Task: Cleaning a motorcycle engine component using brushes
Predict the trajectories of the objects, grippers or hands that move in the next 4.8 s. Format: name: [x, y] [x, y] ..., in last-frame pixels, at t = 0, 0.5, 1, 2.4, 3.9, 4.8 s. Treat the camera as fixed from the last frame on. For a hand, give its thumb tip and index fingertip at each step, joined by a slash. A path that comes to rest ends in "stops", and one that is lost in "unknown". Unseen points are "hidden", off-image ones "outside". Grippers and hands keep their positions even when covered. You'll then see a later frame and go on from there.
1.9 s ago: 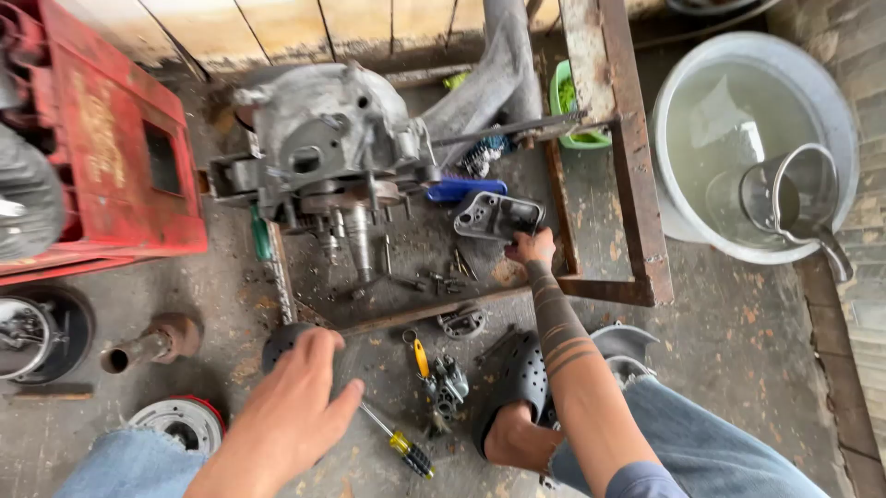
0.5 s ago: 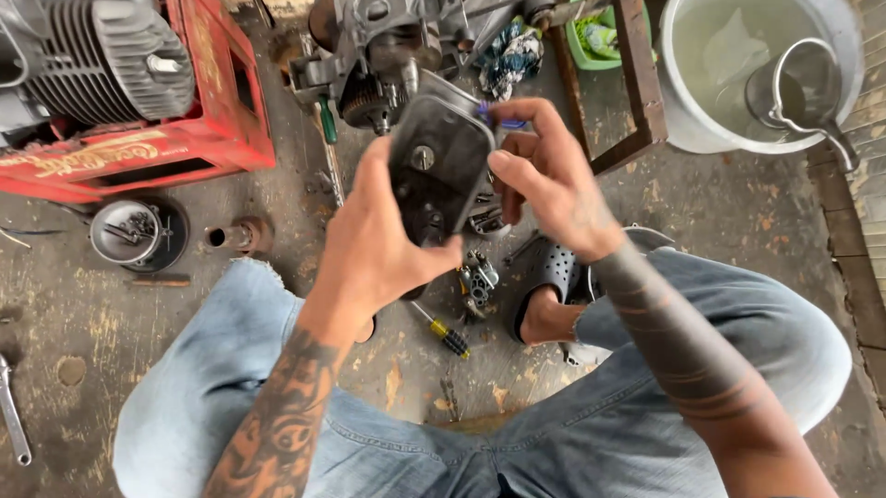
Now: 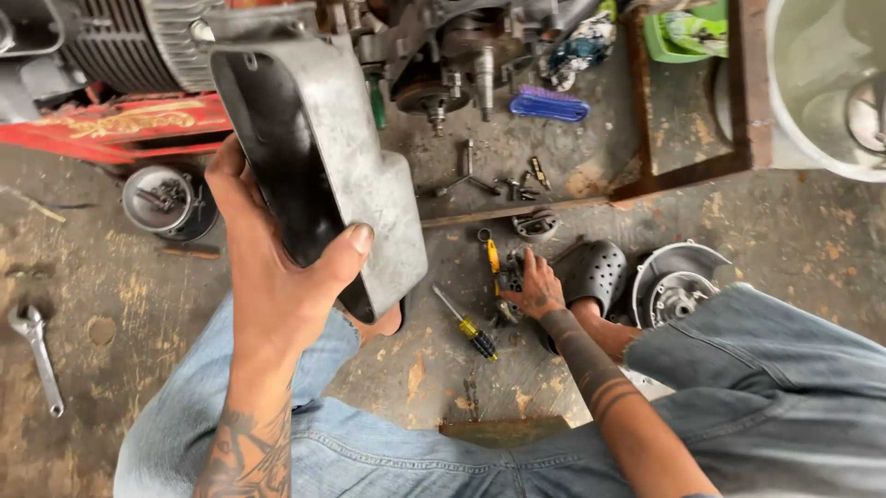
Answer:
gray metal carburetor airbox housing: [318, 166] [260, 144] [260, 119] [443, 65] [393, 57] [316, 70]
yellow-handled paintbrush: [493, 263] [493, 263] hidden [670, 201] [615, 192] outside
small metal carburetor: [516, 274] [539, 280] [533, 287] stops
left hand: [360, 239]/[257, 130] [309, 217]/[191, 113] [314, 208]/[189, 110] [447, 103]/outside [432, 130]/[316, 10] [343, 148]/[231, 51]
right hand: [503, 295]/[529, 248] [522, 291]/[548, 271] [492, 258]/[493, 244] [690, 239]/[689, 218] [606, 235]/[613, 233] [757, 59]/[746, 55]

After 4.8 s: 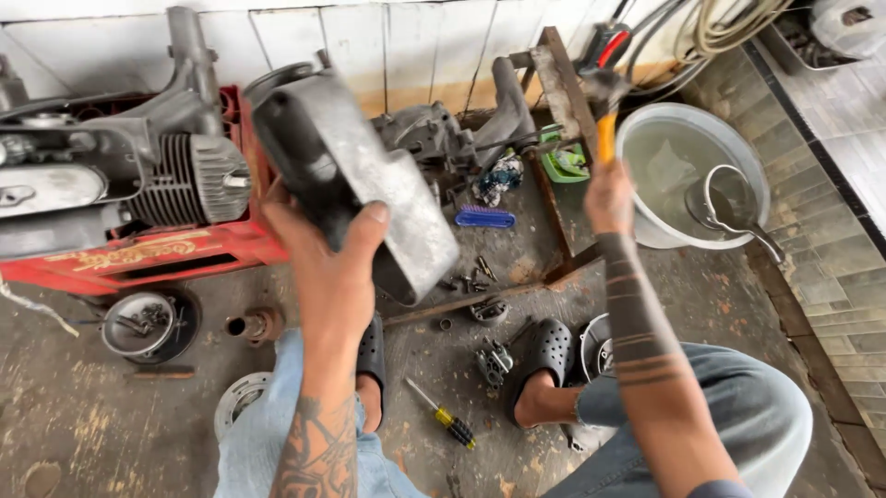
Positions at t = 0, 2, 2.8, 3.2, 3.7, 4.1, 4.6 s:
gray metal carburetor airbox housing: [352, 180] [347, 176] [360, 176] [385, 184] [417, 206] [422, 211] [432, 225]
yellow-handled paintbrush: [605, 122] hidden [625, 91] [557, 191] [550, 222] [625, 110] [599, 114]
left hand: [369, 215]/[301, 174] [363, 208]/[306, 169] [381, 191]/[317, 169] [398, 188]/[324, 167] [461, 231]/[370, 183] [441, 225]/[408, 200] [428, 183]/[422, 210]

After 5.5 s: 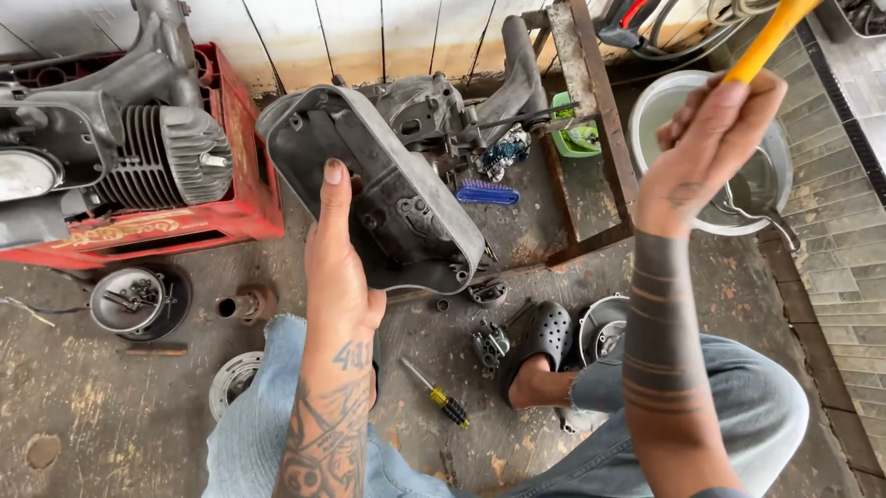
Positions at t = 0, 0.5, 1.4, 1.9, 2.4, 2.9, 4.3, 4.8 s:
gray metal carburetor airbox housing: [374, 190] [369, 193] [351, 187] [362, 209] [363, 210] [349, 195] [373, 198] [367, 190]
yellow-handled paintbrush: [768, 39] [609, 128] [679, 94] [594, 166] [523, 285] [545, 187] [514, 265] [738, 75]
left hand: [330, 176]/[368, 166] [336, 162]/[357, 169] [310, 178]/[350, 163] [326, 181]/[350, 179] [321, 178]/[349, 178] [307, 173]/[339, 169] [323, 174]/[359, 170] [324, 161]/[359, 168]
right hand: [742, 80]/[718, 88] [594, 168]/[563, 179] [635, 135]/[638, 134] [598, 202]/[600, 204] [529, 295]/[535, 292] [553, 222]/[547, 242] [516, 275]/[528, 274] [671, 116]/[692, 100]

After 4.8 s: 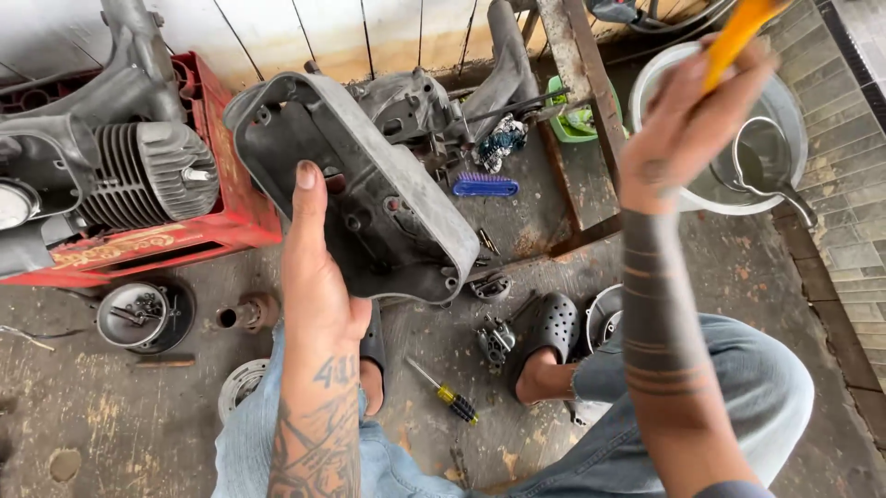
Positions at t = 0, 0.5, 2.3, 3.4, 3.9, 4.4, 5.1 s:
gray metal carburetor airbox housing: [354, 190] [347, 194] [323, 190] [317, 193] [322, 202] [307, 226] [301, 204]
yellow-handled paintbrush: [741, 30] [597, 116] [526, 271] outside [538, 204] [517, 300] [526, 276]
left hand: [306, 163]/[345, 167] [294, 173]/[336, 166] [272, 169]/[305, 151] [269, 189]/[307, 164] [276, 176]/[302, 160] [262, 198]/[288, 174] [238, 190]/[274, 165]
right hand: [671, 81]/[693, 62] [588, 154]/[582, 172] [544, 285]/[553, 282] [705, 33]/[697, 13] [542, 226]/[541, 232] [540, 291]/[542, 296] [527, 292]/[535, 298]

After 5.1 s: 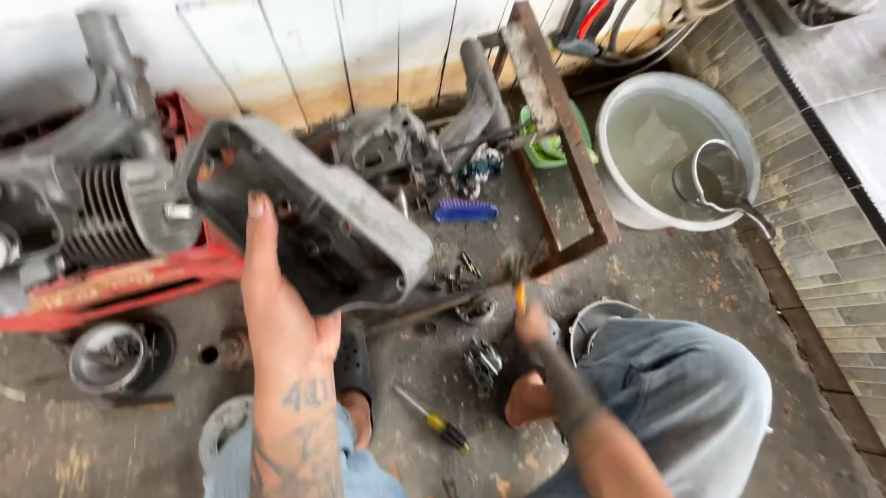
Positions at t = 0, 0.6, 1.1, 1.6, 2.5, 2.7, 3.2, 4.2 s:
gray metal carburetor airbox housing: [310, 216] [309, 199] [297, 217] [337, 243] [414, 223] [420, 231] [441, 231] [542, 184]
yellow-handled paintbrush: [519, 288] [526, 191] [642, 53] [539, 221] [624, 183] [619, 187] [520, 214] [610, 230]
left hand: [252, 202]/[284, 179] [257, 197]/[286, 175] [238, 213]/[273, 182] [295, 217]/[315, 217] [413, 256]/[367, 206] [407, 262]/[377, 213] [381, 223]/[410, 192] [444, 281]/[453, 275]
right hand: [520, 304]/[528, 310] [544, 193]/[538, 190] [616, 75]/[611, 72] [526, 248]/[529, 269] [572, 239]/[559, 234] [574, 234]/[557, 231] [502, 288]/[497, 239] [569, 236]/[611, 201]

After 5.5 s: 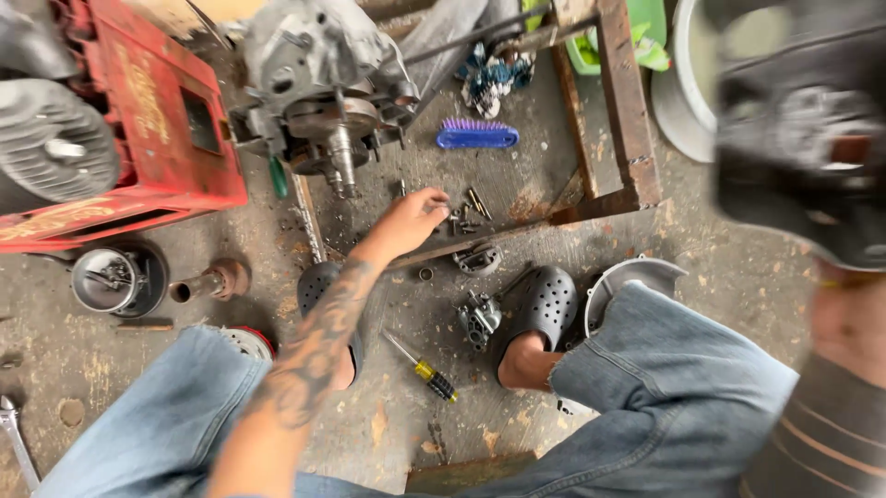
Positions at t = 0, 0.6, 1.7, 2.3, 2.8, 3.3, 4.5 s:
gray metal carburetor airbox housing: [806, 131] [360, 240] [211, 216] [219, 209] [234, 203] [238, 187] [251, 189]
yellow-handled paintbrush: hidden [588, 178] [594, 46] [575, 106] [507, 254] [546, 151] outside
left hand: [444, 216]/[447, 204] [341, 244]/[317, 199] [164, 232]/[185, 200] [177, 216]/[197, 197] [178, 209]/[214, 199] [188, 205]/[218, 181] [204, 204]/[233, 181]
right hand: outside/[860, 130] [587, 198]/[524, 187] [593, 93]/[568, 126] [576, 133]/[567, 145] [511, 260]/[515, 272] [559, 175]/[559, 178] [710, 11]/[657, 26]

